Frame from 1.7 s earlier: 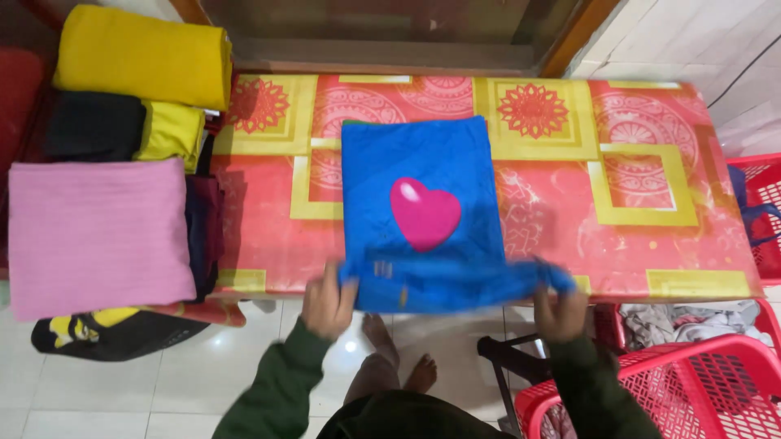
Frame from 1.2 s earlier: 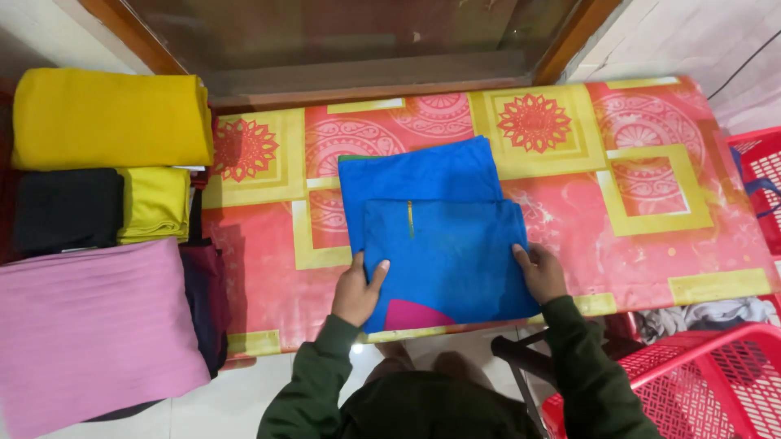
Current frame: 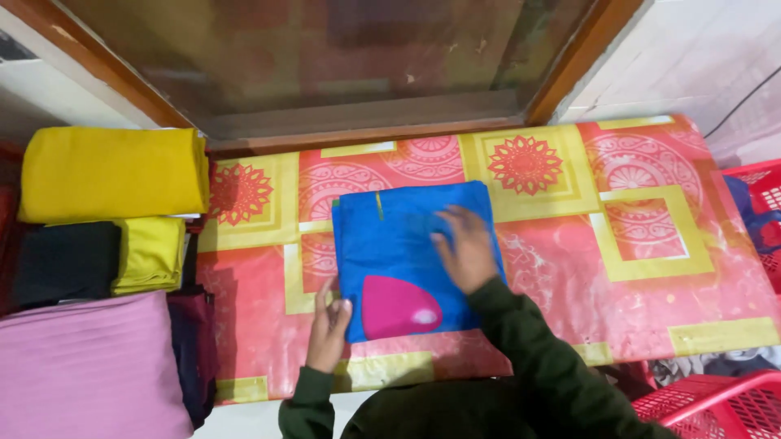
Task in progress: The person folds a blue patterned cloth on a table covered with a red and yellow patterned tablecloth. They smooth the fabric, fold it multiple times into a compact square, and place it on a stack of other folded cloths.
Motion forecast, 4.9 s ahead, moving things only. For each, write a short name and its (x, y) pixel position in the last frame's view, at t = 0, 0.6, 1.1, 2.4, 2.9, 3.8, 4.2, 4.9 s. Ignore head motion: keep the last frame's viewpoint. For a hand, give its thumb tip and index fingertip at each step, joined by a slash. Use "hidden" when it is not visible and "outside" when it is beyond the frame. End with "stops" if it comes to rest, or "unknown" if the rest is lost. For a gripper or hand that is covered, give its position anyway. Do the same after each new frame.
blue cloth with pink heart: (416, 261) (402, 256) (400, 259) (406, 253) (412, 256) (415, 265) (403, 281) (428, 293)
left hand: (345, 303)/(333, 277) (349, 328)/(331, 302) (340, 324)/(323, 302) (394, 276)/(366, 249) (381, 247)/(351, 227) (351, 251)/(337, 258) (348, 250)/(343, 227) (455, 383)/(479, 356)
right hand: (435, 235)/(437, 212) (339, 211)/(344, 207) (334, 218)/(323, 202) (491, 272)/(513, 252) (475, 215)/(498, 190) (468, 256)/(491, 246) (473, 283)/(485, 267) (528, 335)/(490, 316)

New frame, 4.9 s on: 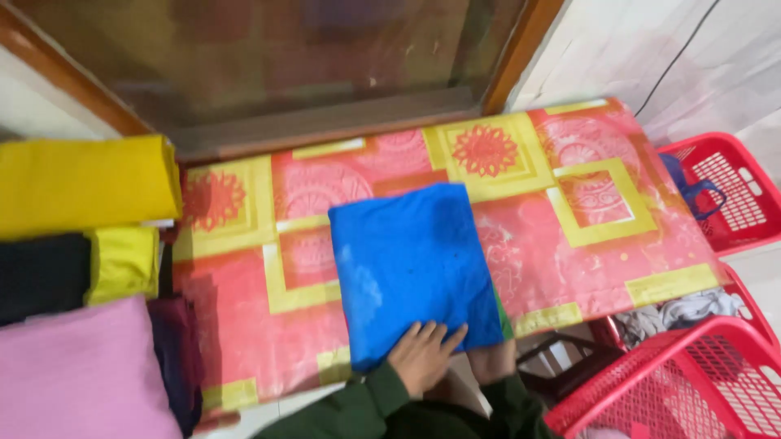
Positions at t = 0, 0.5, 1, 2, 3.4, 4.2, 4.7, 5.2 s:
blue cloth with pink heart: (412, 276) (413, 280) (423, 278) (454, 280) (451, 282) (461, 288) (458, 287) (450, 280)
left hand: (446, 355)/(466, 326) (356, 307)/(345, 288) (404, 415)/(417, 370) (394, 216)/(390, 220) (377, 312)/(359, 300) (377, 309)/(379, 310) (378, 323)/(377, 322) (379, 334)/(384, 330)
right hand: (508, 302)/(472, 292) (492, 336)/(505, 318) (536, 303)/(562, 290) (527, 223)/(534, 211) (378, 233)/(378, 229) (378, 246)/(378, 237) (370, 241)/(383, 231) (369, 237)/(378, 228)

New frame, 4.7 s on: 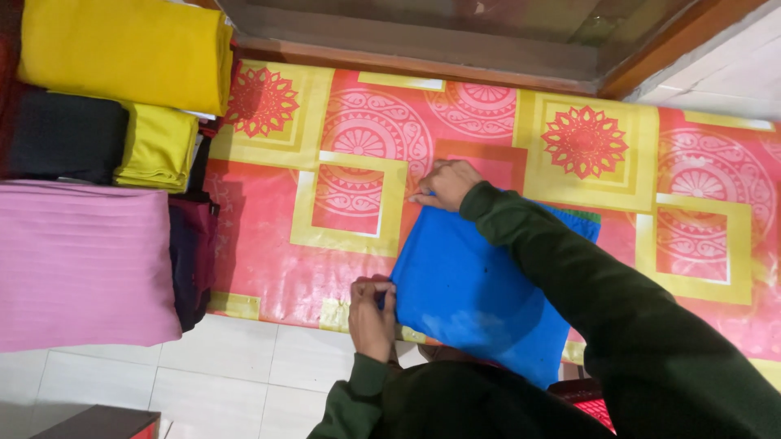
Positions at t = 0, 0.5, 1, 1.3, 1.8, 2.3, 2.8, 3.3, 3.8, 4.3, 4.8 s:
blue cloth with pink heart: (488, 285) (483, 277) (488, 275) (505, 264) (489, 271) (549, 211) (447, 235) (449, 237) (423, 262) (433, 260) (434, 266)
left hand: (390, 292)/(390, 290) (388, 307)/(394, 303) (401, 293)/(393, 287) (410, 271)/(395, 250) (447, 202)/(420, 189) (452, 177)/(450, 149) (343, 261)/(356, 257) (366, 242)/(368, 221) (391, 174)/(399, 158) (463, 152)/(457, 158) (404, 197)/(400, 180)
right hand: (411, 201)/(429, 194) (412, 197)/(425, 189) (411, 195)/(428, 181) (458, 284)/(457, 255) (556, 292)/(588, 282) (657, 250)/(671, 242) (497, 327)/(481, 327) (488, 317)/(510, 313) (513, 306)/(524, 291) (459, 285)/(485, 258) (445, 177)/(444, 159)

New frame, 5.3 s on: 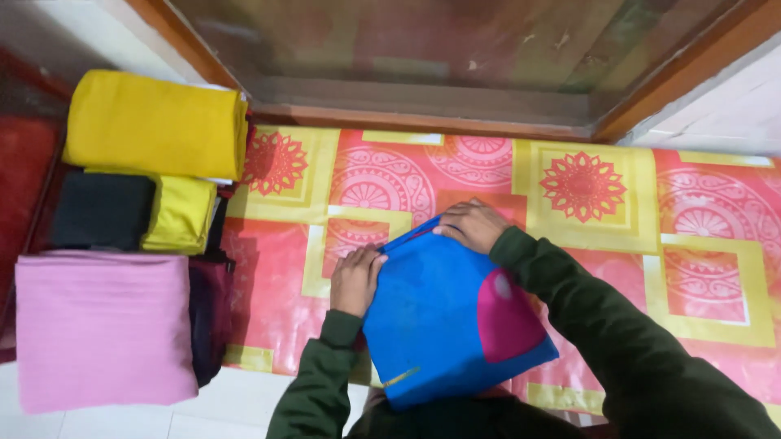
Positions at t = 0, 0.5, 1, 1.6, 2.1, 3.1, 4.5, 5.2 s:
left hand: (389, 259)/(380, 261) (376, 255)/(365, 257) (369, 257)/(356, 252) (403, 242)/(413, 233) (392, 254)/(399, 249) (384, 257)/(381, 260) (405, 247)/(400, 247) (393, 253)/(380, 253)
right hand: (436, 231)/(444, 229) (419, 241)/(420, 231) (427, 229)/(431, 222) (441, 233)/(433, 209) (437, 234)/(439, 231) (428, 231)/(439, 231) (426, 223)/(445, 231) (431, 222)/(449, 223)

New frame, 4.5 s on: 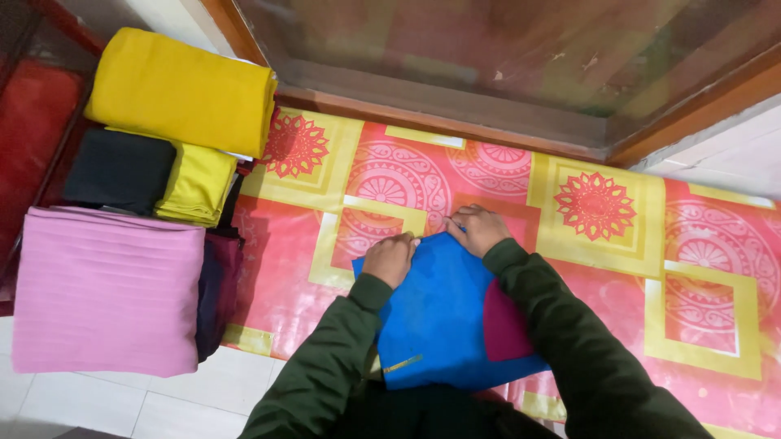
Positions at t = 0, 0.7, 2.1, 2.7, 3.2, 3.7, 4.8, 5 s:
blue cloth with pink heart: (449, 310) (453, 311) (425, 265) (410, 301) stops
left hand: (419, 242)/(412, 242) (408, 247)/(393, 245) (356, 330)/(368, 320) (390, 314)/(392, 284) (389, 312)/(388, 281) (424, 297)/(426, 264) (428, 205)/(423, 201) (428, 207)/(418, 204)
right hand: (442, 221)/(460, 231) (447, 220)/(464, 224) (453, 360)/(453, 359) (386, 341)/(417, 314) (377, 361)/(418, 331) (454, 272)/(489, 250) (494, 248)/(500, 259) (494, 247)/(503, 256)

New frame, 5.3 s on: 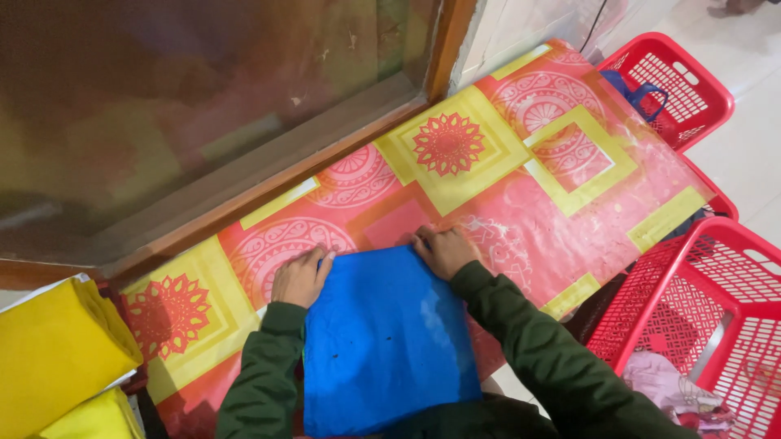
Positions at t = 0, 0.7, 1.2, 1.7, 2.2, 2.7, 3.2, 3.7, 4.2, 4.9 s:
blue cloth with pink heart: (388, 339) (386, 336) (387, 344) (388, 339) (379, 343) (371, 351) (383, 341) (399, 342) (413, 350) (305, 373)
left hand: (332, 259)/(324, 260) (389, 289)/(376, 258) (357, 340)/(332, 311) (344, 390)/(317, 364) (388, 438)/(395, 406) outside/(283, 436) (332, 377)/(320, 367) (324, 344)/(315, 344) (334, 362)/(331, 352) (239, 408)/(191, 413)
right hand: (411, 240)/(420, 239) (388, 290)/(386, 255) (403, 356)/(405, 313) (424, 394)/(426, 349) (449, 383)/(463, 356) (437, 398)/(428, 391) (459, 348)/(470, 314) (452, 318)/(455, 298) (450, 301)/(443, 284) (359, 352)/(361, 299)

